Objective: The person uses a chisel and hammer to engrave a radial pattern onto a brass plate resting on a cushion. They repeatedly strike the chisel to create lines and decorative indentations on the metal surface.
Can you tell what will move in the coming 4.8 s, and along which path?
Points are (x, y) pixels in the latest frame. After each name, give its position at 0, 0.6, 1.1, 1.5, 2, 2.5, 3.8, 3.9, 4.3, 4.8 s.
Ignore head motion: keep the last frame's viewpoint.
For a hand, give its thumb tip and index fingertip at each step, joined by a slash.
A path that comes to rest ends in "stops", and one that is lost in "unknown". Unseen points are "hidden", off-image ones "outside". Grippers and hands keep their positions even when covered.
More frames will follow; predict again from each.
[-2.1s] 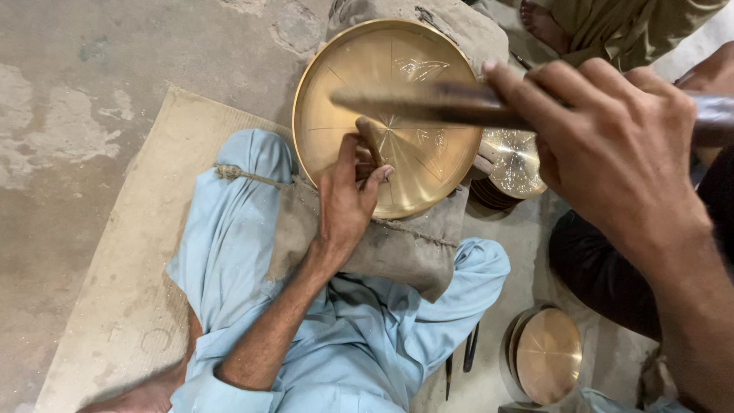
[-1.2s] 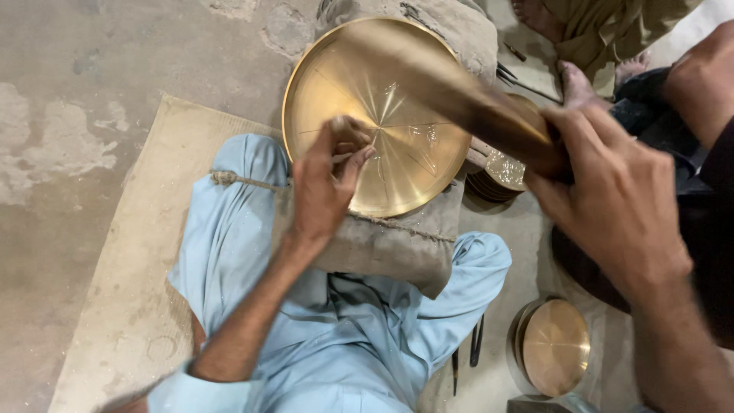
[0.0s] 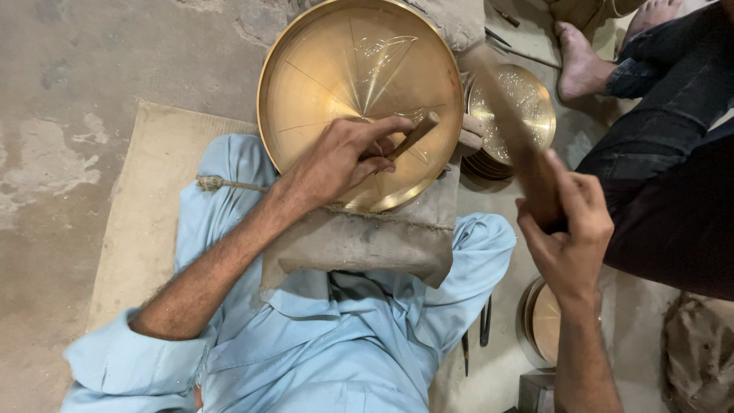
wooden mallet stick: (522, 149) (556, 135) (556, 168) (493, 203) (485, 214) (475, 228) (448, 272) (479, 288) (443, 283) (440, 284)
small engraving chisel: (407, 141) (412, 149) (414, 157) (411, 165) (408, 172) (405, 181) (395, 190) (395, 192) (391, 194) (392, 186)
left hand: (392, 166)/(409, 121) (391, 169)/(416, 134) (385, 173)/(419, 138) (385, 174)/(419, 145) (386, 177)/(419, 159) (383, 178)/(420, 166) (377, 185)/(406, 183) (377, 190)/(409, 183) (373, 188)/(406, 185) (366, 183)/(410, 175)
right hand: (521, 206)/(550, 153) (518, 202)/(560, 155) (511, 217)/(555, 172) (505, 245)/(521, 198) (489, 260)/(510, 217) (471, 269)/(492, 229) (420, 297)/(452, 271) (428, 294)/(467, 277) (412, 303)/(445, 276) (413, 304)/(444, 278)

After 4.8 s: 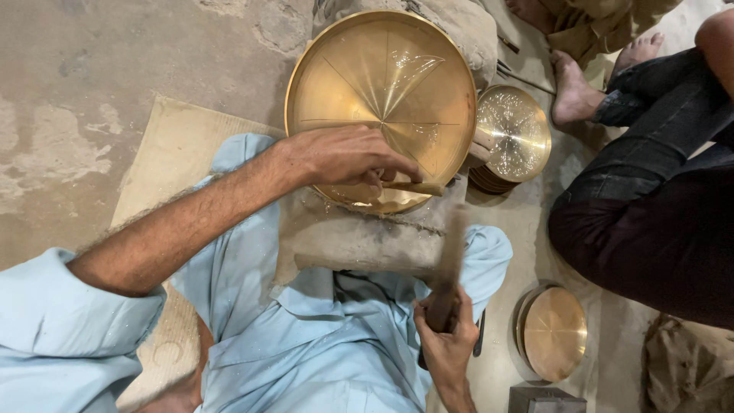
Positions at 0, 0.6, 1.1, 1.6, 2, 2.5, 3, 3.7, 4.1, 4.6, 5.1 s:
wooden mallet stick: (445, 287) (478, 291) (471, 297) (463, 265) (503, 251) (493, 257) (462, 253) (464, 273) (464, 265) (451, 274) (481, 265)
small engraving chisel: (407, 187) (405, 195) (401, 195) (401, 165) (401, 163) (399, 166) (397, 162) (397, 169) stops
left hand: (381, 184)/(425, 178) (387, 188)/(419, 186) (374, 194)/(409, 188) (381, 164)/(405, 155) (375, 167)/(406, 150) (369, 171)/(404, 154) (370, 172)/(405, 147) (367, 172)/(405, 155) (367, 177)/(403, 158) (363, 177)/(401, 161) (359, 179)/(400, 161)
right hand: (417, 306)/(449, 281) (432, 298)/(468, 282) (418, 304)/(454, 287) (427, 301)/(469, 263) (461, 270)/(513, 236) (447, 277)/(482, 258) (428, 285)/(464, 249) (422, 291)/(467, 248) (427, 291)/(473, 257) (414, 300)/(451, 270) (425, 292)/(451, 277)

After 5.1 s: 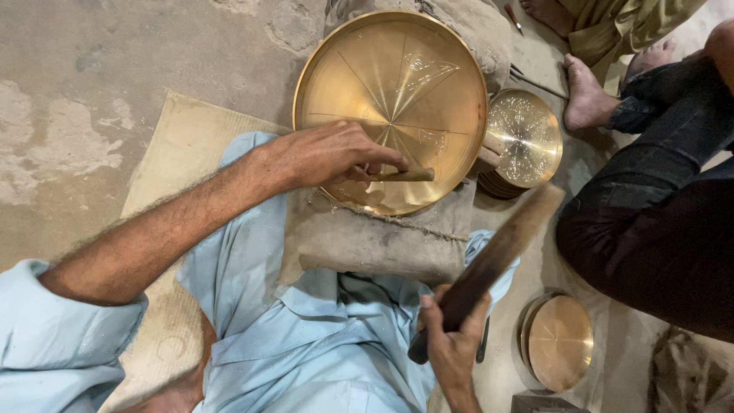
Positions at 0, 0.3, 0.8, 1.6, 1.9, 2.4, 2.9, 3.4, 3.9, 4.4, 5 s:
large round brass plate: (390, 114) (390, 114) (390, 114) (390, 114) (390, 114) (390, 114) (397, 113) (386, 129) (391, 119) stops
wooden mallet stick: (486, 272) (454, 289) (447, 299) (425, 284) (437, 288) (425, 291) (516, 173) (511, 102) (550, 171) (536, 170) (497, 184)
small engraving chisel: (399, 177) (397, 180) (390, 183) (385, 187) (385, 186) (383, 178) (304, 105) (334, 117) (420, 130) (430, 149) (430, 155)
left hand: (366, 182)/(408, 166) (369, 183)/(404, 167) (364, 181)/(401, 171) (363, 180)/(397, 171) (361, 184)/(392, 173) (359, 168)/(390, 166) (311, 148)/(298, 94) (339, 157)/(327, 93) (406, 154)/(427, 112) (404, 162)/(445, 134) (401, 163)/(443, 144)
right hand: (429, 297)/(456, 283) (415, 300)/(442, 282) (415, 307)/(434, 291) (397, 318)/(415, 288) (407, 314)/(423, 291) (402, 321)/(420, 290) (475, 211)/(498, 185) (464, 145)/(490, 127) (453, 220)/(473, 193) (503, 216)/(545, 188) (510, 230)/(527, 180)

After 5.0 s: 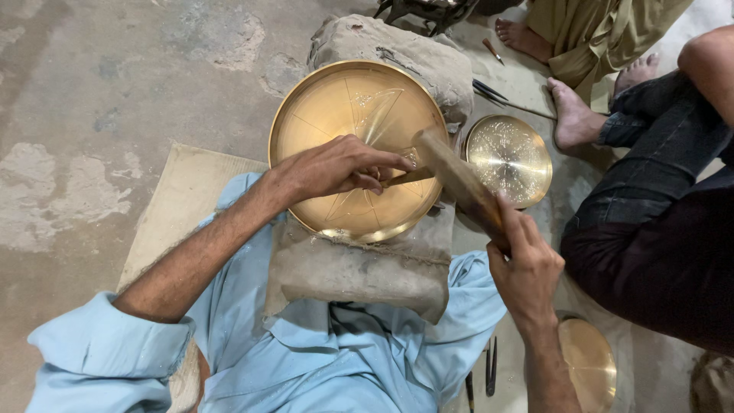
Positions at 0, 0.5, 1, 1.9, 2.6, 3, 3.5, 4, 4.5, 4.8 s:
wooden mallet stick: (476, 201) (476, 193) (476, 191) (516, 188) (502, 164) (501, 166) (487, 172) (501, 178) (504, 159) (462, 179)
small engraving chisel: (404, 179) (403, 174) (402, 172) (396, 171) (392, 166) (390, 165) (386, 168) stops
left hand: (378, 188)/(414, 168) (379, 187)/(408, 163) (376, 186)/(406, 161) (374, 187)/(402, 152) (374, 187)/(395, 146) (370, 187)/(390, 147) (368, 190)/(389, 152) (367, 189)/(388, 148) (366, 189)/(386, 150) (364, 192)/(385, 156)
right hand: (495, 245)/(502, 195) (492, 239)/(499, 190) (496, 236)/(502, 187) (498, 219)/(535, 173) (493, 218)/(527, 168) (504, 205)/(522, 156) (500, 209)/(513, 156) (500, 208)/(512, 159) (484, 203)/(510, 153) (490, 217)/(486, 168)

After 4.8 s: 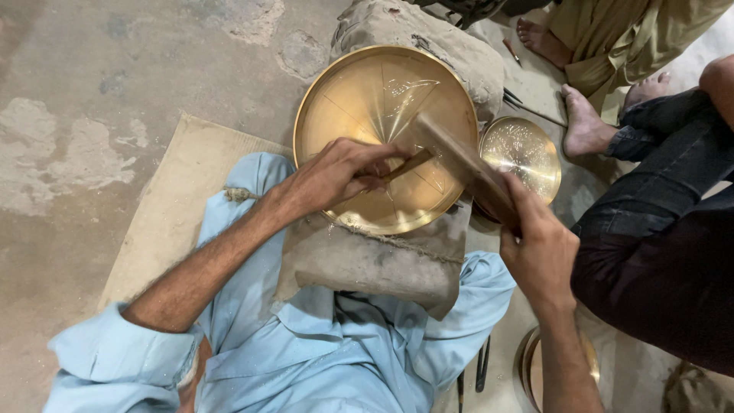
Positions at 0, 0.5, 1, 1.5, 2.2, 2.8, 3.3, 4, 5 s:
wooden mallet stick: (482, 184) (483, 185) (506, 200) (515, 199) (513, 205) (512, 218) (565, 212) (528, 146) (516, 132)
small engraving chisel: (405, 166) (405, 167) (405, 169) (402, 172) (399, 177) (401, 180) (396, 142) (402, 147) (391, 137)
left hand: (382, 188)/(409, 153) (382, 190)/(411, 152) (386, 193)/(410, 153) (381, 193)/(407, 155) (374, 196)/(405, 163) (376, 201)/(407, 166) (393, 170)/(398, 125) (389, 173)/(403, 130) (378, 164)/(391, 120)
right hand: (505, 224)/(508, 175) (500, 229)/(508, 180) (496, 227)/(517, 180) (493, 228)/(517, 187) (496, 232)/(523, 194) (488, 243)/(513, 206) (449, 255)/(468, 227) (549, 197)/(563, 133) (549, 160)/(527, 107)

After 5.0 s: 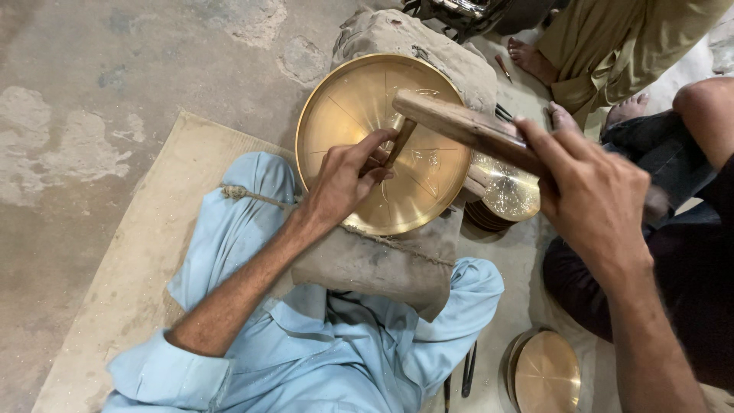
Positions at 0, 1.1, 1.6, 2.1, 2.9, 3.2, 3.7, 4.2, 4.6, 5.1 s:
wooden mallet stick: (516, 147) (524, 135) (515, 126) (495, 86) (486, 107) (469, 93) (476, 107) (523, 174) (570, 192) (570, 218)
small engraving chisel: (398, 145) (381, 147) (376, 147) (374, 151) (369, 156) (366, 156) (369, 159) (419, 170) (430, 185) (433, 192)
left hand: (384, 170)/(400, 128) (386, 173)/(377, 134) (384, 171)/(374, 135) (383, 174)/(372, 139) (379, 175)/(364, 148) (380, 175)/(365, 148) (383, 179)/(364, 153) (404, 193)/(426, 155) (407, 200)/(440, 171) (401, 204)/(439, 177)
right hand: (546, 175)/(528, 123) (536, 144)/(516, 107) (534, 142)/(509, 88) (522, 128)/(526, 58) (518, 139)/(500, 68) (511, 126)/(497, 56) (528, 153)/(510, 82) (546, 217)/(558, 166) (513, 235)/(535, 210) (507, 247)/(532, 233)

